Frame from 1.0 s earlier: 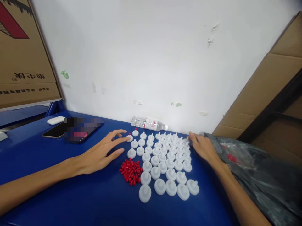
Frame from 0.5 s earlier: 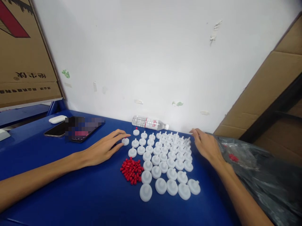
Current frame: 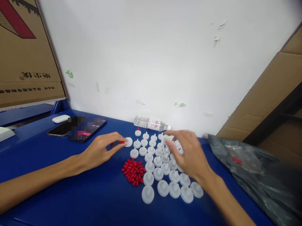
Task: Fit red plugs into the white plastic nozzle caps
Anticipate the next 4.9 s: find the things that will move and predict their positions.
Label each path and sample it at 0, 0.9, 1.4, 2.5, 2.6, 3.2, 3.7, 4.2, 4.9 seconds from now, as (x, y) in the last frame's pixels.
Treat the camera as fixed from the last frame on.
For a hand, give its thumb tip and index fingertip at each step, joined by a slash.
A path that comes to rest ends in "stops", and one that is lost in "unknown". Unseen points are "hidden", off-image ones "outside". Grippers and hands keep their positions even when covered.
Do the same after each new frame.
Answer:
white plastic nozzle cap: (128, 142) (135, 169) (188, 130) (202, 150) (201, 152) (198, 155) stops
white plastic nozzle cap: (138, 133) (138, 133) (138, 133) (141, 133) (141, 135) (131, 137) (136, 165) (172, 155) (197, 148)
small red plug: (138, 129) (138, 129) (138, 129) (140, 131) (141, 131) (125, 135) hidden hidden hidden
left hand: (125, 145)/(128, 143) (124, 158)/(122, 169) (129, 162)/(139, 164) (142, 131)/(140, 132) (141, 132)/(139, 133) (128, 138)/(126, 139) (129, 164)/(128, 169) (119, 149)/(110, 162) (133, 165)/(147, 161)
right hand: (167, 142)/(164, 135) (135, 170)/(134, 163) (186, 132)/(184, 128) (203, 146)/(203, 148) (203, 147)/(202, 149) (193, 130)/(191, 130) (135, 168)/(137, 161) (176, 139)/(172, 135) (198, 142)/(198, 145)

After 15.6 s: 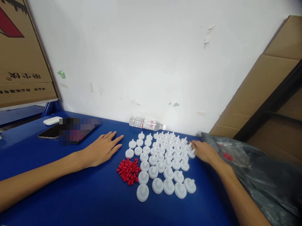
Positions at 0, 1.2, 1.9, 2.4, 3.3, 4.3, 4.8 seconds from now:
white plastic nozzle cap: (189, 148) (190, 147) (190, 147) (190, 147) (178, 131) (140, 160) (140, 161)
left hand: (120, 146)/(123, 136) (124, 155)/(132, 157) (123, 155)/(130, 158) (125, 151)/(126, 151) (122, 150)/(127, 151) (125, 160)/(131, 159) (128, 161)/(133, 158)
right hand: (189, 149)/(191, 145) (188, 146)/(188, 145) (187, 147)/(187, 146) (187, 146)/(187, 145) (177, 133)/(177, 130) (139, 164)/(138, 152) (137, 164)/(136, 152)

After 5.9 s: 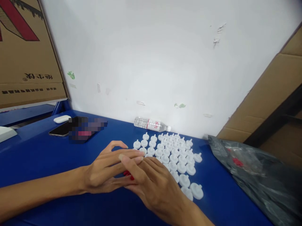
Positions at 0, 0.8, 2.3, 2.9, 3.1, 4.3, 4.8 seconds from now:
white plastic nozzle cap: hidden hidden (139, 156) (145, 159) (145, 157) (145, 159) (142, 161)
right hand: (130, 180)/(122, 160) (131, 176)/(126, 156) (141, 166)/(133, 159) (148, 160)/(139, 152) (146, 160)/(140, 149) (147, 162)/(139, 150) (144, 164)/(138, 159)

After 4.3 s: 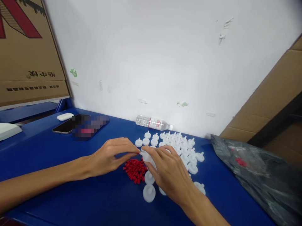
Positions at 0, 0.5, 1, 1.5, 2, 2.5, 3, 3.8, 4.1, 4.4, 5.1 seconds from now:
white plastic nozzle cap: (147, 158) (145, 159) (142, 159) (126, 137) (123, 132) (122, 135) (122, 139) (122, 139) (122, 139) (122, 139) hidden
small red plug: hidden (136, 152) (134, 155) (125, 139) (120, 128) (121, 132) (122, 135) stops
left hand: (135, 155)/(142, 153) (134, 153)/(138, 156) (135, 155)/(135, 162) (126, 133)/(124, 135) (122, 129)/(120, 130) (130, 141)/(134, 139) (137, 161)/(145, 160) (134, 156)/(142, 161) (134, 153)/(140, 157) (134, 154)/(140, 158) (134, 153)/(135, 153)
right hand: (150, 160)/(141, 148) (147, 162)/(140, 157) (149, 164)/(140, 165) (149, 157)/(145, 151) (148, 156)/(148, 165) (148, 157)/(145, 157) (152, 154)/(147, 151) (151, 156)/(147, 147) stops

